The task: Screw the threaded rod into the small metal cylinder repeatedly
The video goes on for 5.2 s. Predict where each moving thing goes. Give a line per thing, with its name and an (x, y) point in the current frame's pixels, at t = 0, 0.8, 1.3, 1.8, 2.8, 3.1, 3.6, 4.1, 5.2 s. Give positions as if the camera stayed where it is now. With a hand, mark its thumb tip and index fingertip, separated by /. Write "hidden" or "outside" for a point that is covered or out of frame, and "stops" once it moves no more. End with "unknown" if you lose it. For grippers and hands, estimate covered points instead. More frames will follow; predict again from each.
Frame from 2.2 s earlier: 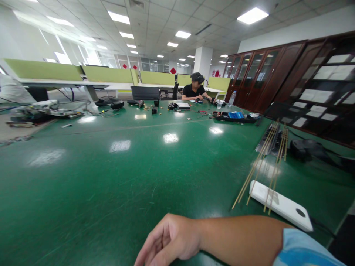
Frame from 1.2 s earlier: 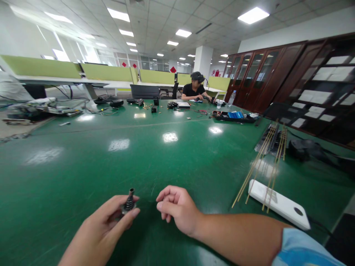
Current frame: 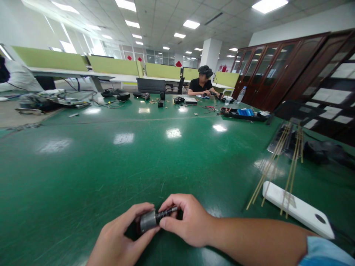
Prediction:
small metal cylinder with threaded rod: (151, 219) (152, 221) (152, 221) (151, 221) (150, 220) (150, 220) (149, 219) (149, 219) (144, 217)
left hand: (155, 226)/(154, 208) (156, 228)/(154, 212) (155, 228)/(153, 212) (155, 227)/(152, 212) (154, 227)/(151, 210) (154, 227)/(151, 210) (154, 226)/(151, 209) (153, 226)/(150, 209) (149, 224)/(144, 206)
right hand: (162, 224)/(160, 216) (159, 226)/(162, 219) (159, 225)/(162, 219) (160, 225)/(163, 219) (161, 225)/(164, 217) (162, 224)/(164, 216) (162, 222)/(164, 216) (162, 222)/(164, 215) (165, 209)/(168, 211)

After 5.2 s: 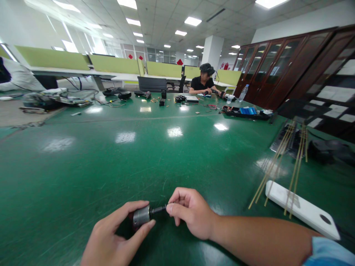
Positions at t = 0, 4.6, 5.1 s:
right hand: (166, 208)/(170, 209) (164, 235)/(148, 237) (164, 236)/(147, 235)

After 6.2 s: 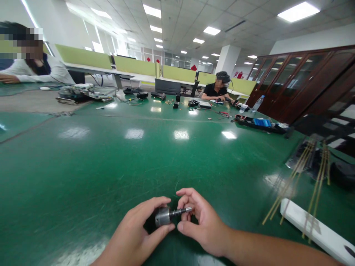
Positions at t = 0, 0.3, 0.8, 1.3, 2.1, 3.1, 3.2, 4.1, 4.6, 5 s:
left hand: (167, 224)/(168, 202) (168, 223)/(169, 207) (168, 226)/(172, 211) (168, 226)/(171, 209) (168, 225)/(171, 208) (166, 223)/(169, 206) (166, 222)/(169, 206) (164, 222)/(166, 203) stops
right hand: (179, 229)/(179, 198) (180, 229)/(176, 204) (178, 225)/(176, 215) (178, 226)/(177, 218) (177, 226)/(177, 217) (179, 221)/(180, 216) (179, 221)/(180, 215) (181, 213)/(183, 212) stops

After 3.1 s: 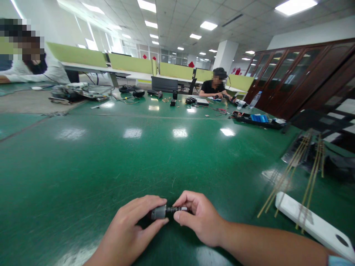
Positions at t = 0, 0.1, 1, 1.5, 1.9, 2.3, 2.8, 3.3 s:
small metal cylinder with threaded rod: (163, 212) (162, 212) (160, 209) (160, 209) (159, 208) (158, 208) (156, 206) (155, 206)
left hand: (162, 219)/(164, 203) (162, 218)/(165, 202) (160, 218)/(162, 199) (161, 217)/(162, 199) (160, 216)/(160, 198) (160, 215)/(160, 198) (158, 213)/(158, 196) (158, 212)/(157, 195)
right hand: (175, 217)/(176, 212) (175, 217)/(176, 211) (177, 209)/(179, 208) (177, 209)/(179, 208) (177, 207)/(180, 207) (178, 207)/(180, 206) (179, 206)/(181, 205) (180, 204)/(182, 204)

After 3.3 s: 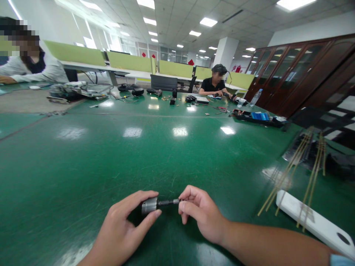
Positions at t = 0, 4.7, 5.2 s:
right hand: (179, 204)/(181, 203) (178, 197)/(178, 197) (178, 190)/(181, 196)

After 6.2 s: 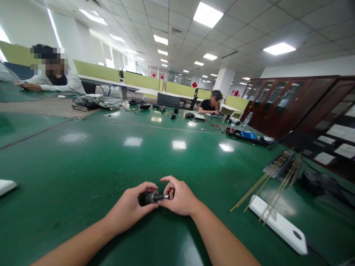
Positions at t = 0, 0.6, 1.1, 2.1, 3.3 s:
left hand: (156, 203)/(158, 191) (157, 200)/(158, 189) (157, 202)/(156, 193) (159, 209)/(159, 199) (158, 208)/(157, 198)
right hand: (160, 204)/(161, 182) (163, 200)/(161, 189) (160, 200)/(158, 195) (162, 206)/(162, 203) (166, 205)/(167, 202)

